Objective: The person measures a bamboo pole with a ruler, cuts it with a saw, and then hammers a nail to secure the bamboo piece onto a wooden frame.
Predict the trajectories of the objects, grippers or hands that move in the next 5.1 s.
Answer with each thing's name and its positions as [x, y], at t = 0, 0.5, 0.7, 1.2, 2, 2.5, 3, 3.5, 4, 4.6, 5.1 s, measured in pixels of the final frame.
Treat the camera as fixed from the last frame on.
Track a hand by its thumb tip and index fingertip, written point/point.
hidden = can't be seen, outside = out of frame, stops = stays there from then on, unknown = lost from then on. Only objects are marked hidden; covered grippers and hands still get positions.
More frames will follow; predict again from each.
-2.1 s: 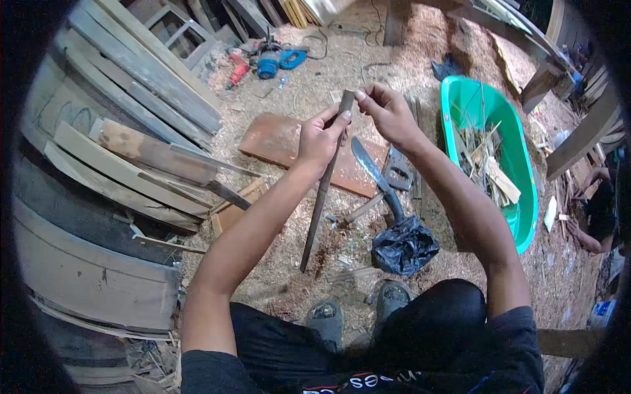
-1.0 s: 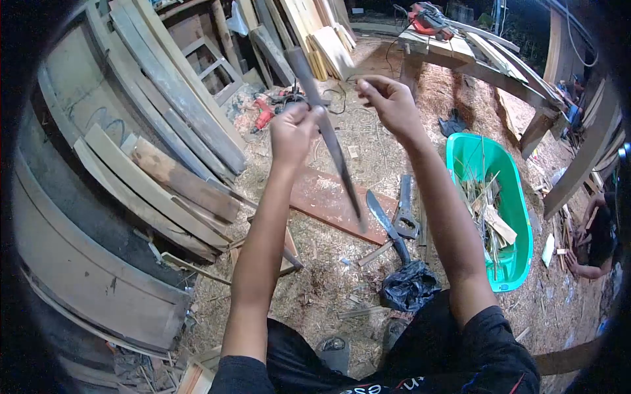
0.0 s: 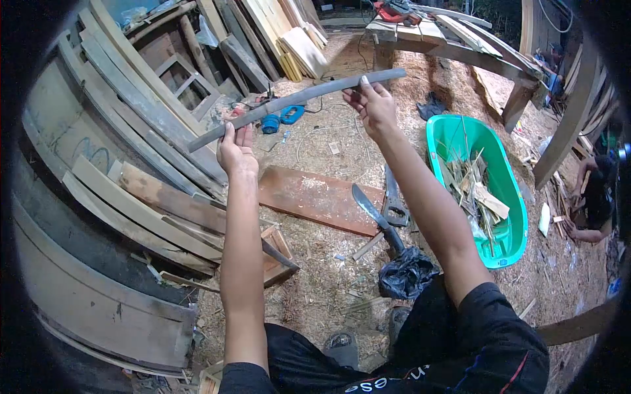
dark bamboo strip: [294, 98] [321, 93] [343, 83] [323, 113] [314, 178] [326, 200] [323, 192] [308, 196] [307, 201] stops
wooden frame with bamboo legs: [268, 256] [268, 256] [268, 256] [268, 256] [257, 264] [283, 270] [276, 263] [272, 264] stops
left hand: [227, 123]/[230, 122] [223, 129]/[219, 129] [244, 128]/[242, 130] [287, 140]/[288, 143] [264, 238]/[269, 237] [295, 181]/[297, 188] [300, 212]/[314, 220] [302, 218]/[312, 224] [307, 224]/[315, 227] [311, 227]/[316, 228] [313, 228]/[315, 230]
right hand: [367, 78]/[361, 81] [385, 77]/[382, 78] [368, 74]/[364, 77] [328, 98]/[324, 98] [300, 145]/[296, 143] [316, 177]/[315, 183] [318, 175]/[320, 176] [303, 176]/[305, 183] [300, 179]/[304, 185] stops

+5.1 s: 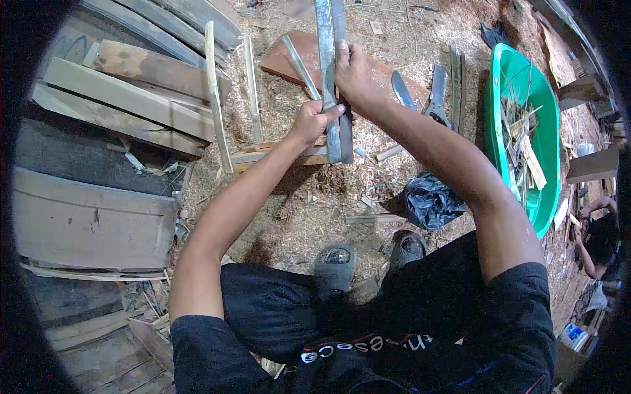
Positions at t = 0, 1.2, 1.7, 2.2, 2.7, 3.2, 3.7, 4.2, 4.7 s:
dark bamboo strip: [342, 74] [340, 68] [341, 65] [340, 65] [341, 65] [342, 68] [341, 68] [342, 68] [341, 58]
right hand: [341, 43]/[342, 55] [340, 43]/[339, 51] [342, 46]/[340, 51] [343, 46]/[340, 52] [342, 47]/[339, 52] [343, 46]/[343, 54] [342, 44]/[341, 55] [341, 45]/[340, 53] [338, 5]/[333, 12]

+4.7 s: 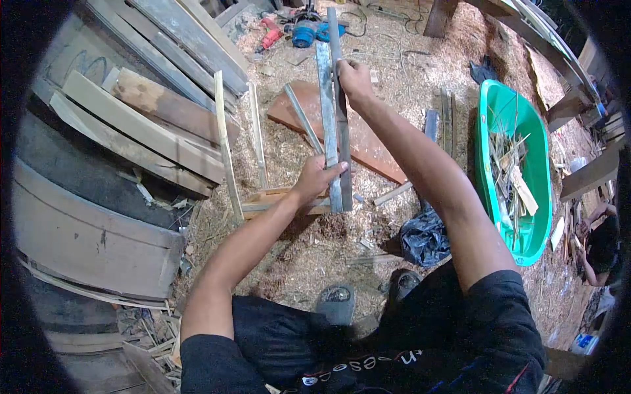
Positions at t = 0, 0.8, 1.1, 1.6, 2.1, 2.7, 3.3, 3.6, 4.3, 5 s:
dark bamboo strip: [341, 113] [342, 110] [341, 110] [357, 100] [375, 113] [347, 115] [348, 117] [346, 119] [368, 116] [372, 200]
wooden frame with bamboo legs: [283, 202] [281, 201] [280, 201] [282, 198] [288, 190] stops
left hand: [346, 165]/[350, 166] [344, 168]/[348, 170] [344, 167]/[349, 170] [339, 151]/[344, 151] [354, 89]/[352, 82] [340, 86]/[337, 80] [337, 88]/[337, 83] [335, 89]/[337, 83] [361, 75]/[363, 71] [404, 160]/[403, 165]
right hand: [339, 63]/[334, 69] [335, 43]/[333, 49] [334, 43]/[332, 49] [358, 38]/[354, 44] [367, 73]/[365, 77] [346, 90]/[341, 86] [343, 94]/[340, 90] [344, 95]/[338, 90] [387, 84]/[385, 68] [421, 190]/[429, 177]

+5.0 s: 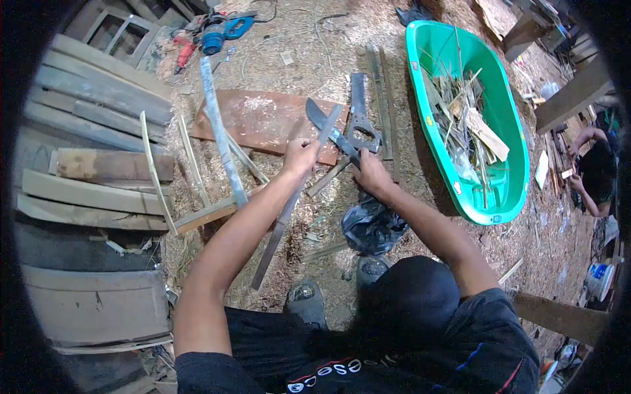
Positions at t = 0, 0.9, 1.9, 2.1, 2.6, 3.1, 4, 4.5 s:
dark bamboo strip: [294, 197] [282, 174] [215, 209] [213, 209] [218, 210] [185, 233] [246, 215] [296, 221]
wooden frame with bamboo legs: [217, 210] [217, 210] [222, 214] [224, 211] [224, 210] [202, 244] [230, 257] [230, 257]
machete with black handle: [338, 138] [404, 138] stops
left hand: [318, 144]/[319, 149] [295, 142]/[296, 143] [215, 207]/[219, 200] [208, 206]/[213, 198] [214, 204]/[219, 197] [181, 226]/[185, 217] [253, 167]/[256, 166] [320, 140]/[323, 145]
right hand: [357, 167]/[363, 149] [314, 85]/[314, 88] [252, 164]/[256, 159] [253, 159]/[259, 155] [260, 180]/[257, 173] [220, 194]/[220, 192] [289, 148]/[291, 147] [352, 159]/[350, 147]

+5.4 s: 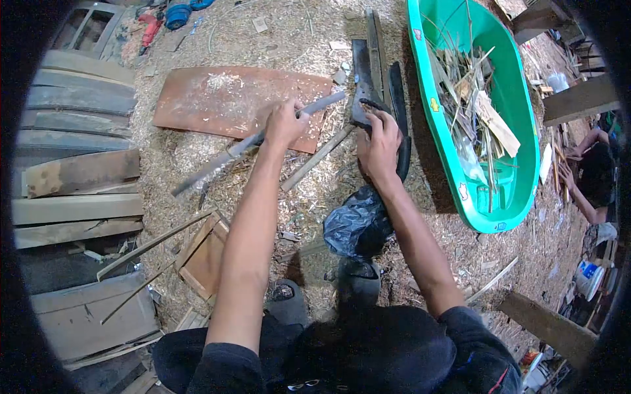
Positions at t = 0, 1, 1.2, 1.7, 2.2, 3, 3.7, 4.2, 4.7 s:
dark bamboo strip: [256, 139] [250, 137] [258, 140] [252, 133] [251, 127] [257, 128] [263, 125] [257, 134] [260, 119]
hand saw: [365, 89] [364, 91] [353, 101] [314, 134] [314, 132] [321, 126] [356, 104] [355, 117] [341, 114]
left hand: [305, 113]/[299, 109] [298, 115]/[295, 110] [297, 115]/[297, 111] [291, 109]/[283, 92] [298, 99]/[271, 72] [305, 100]/[287, 78] [307, 105]/[298, 82] [298, 115]/[299, 106] [300, 99]/[303, 89]
right hand: [361, 132]/[369, 115] [355, 118]/[366, 113] [369, 142]/[360, 142] [335, 177]/[340, 187] [334, 178]/[338, 186] [342, 171]/[341, 182] [375, 171]/[360, 174] [367, 171]/[356, 177] [356, 155]/[349, 167]

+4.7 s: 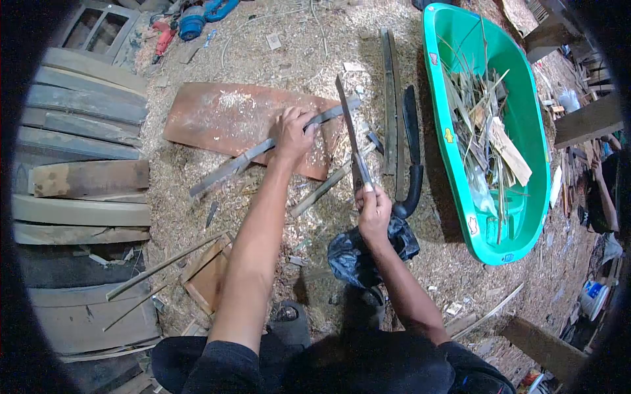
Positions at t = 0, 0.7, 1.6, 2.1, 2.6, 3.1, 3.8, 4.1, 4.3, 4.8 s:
dark bamboo strip: [271, 143] [278, 102] [276, 104] [277, 104] [276, 104] [272, 107] [262, 105] stops
hand saw: [354, 143] [342, 118] [336, 111] [337, 115] [335, 112] [334, 104] [318, 103] [323, 108] [319, 101] [318, 101]
left hand: [312, 124]/[315, 114] [320, 100]/[319, 93] [318, 101]/[318, 97] [319, 99]/[318, 95] [319, 98]/[318, 94] [320, 99]/[317, 97] [309, 95]/[305, 93] stops
right hand: [367, 186]/[360, 197] [355, 156]/[352, 169] [349, 143]/[347, 157] [353, 149]/[348, 163] [348, 145]/[345, 161] [352, 137]/[351, 156] [334, 133]/[333, 156] [338, 139]/[335, 158] [333, 132]/[333, 152] [334, 130]/[332, 150]

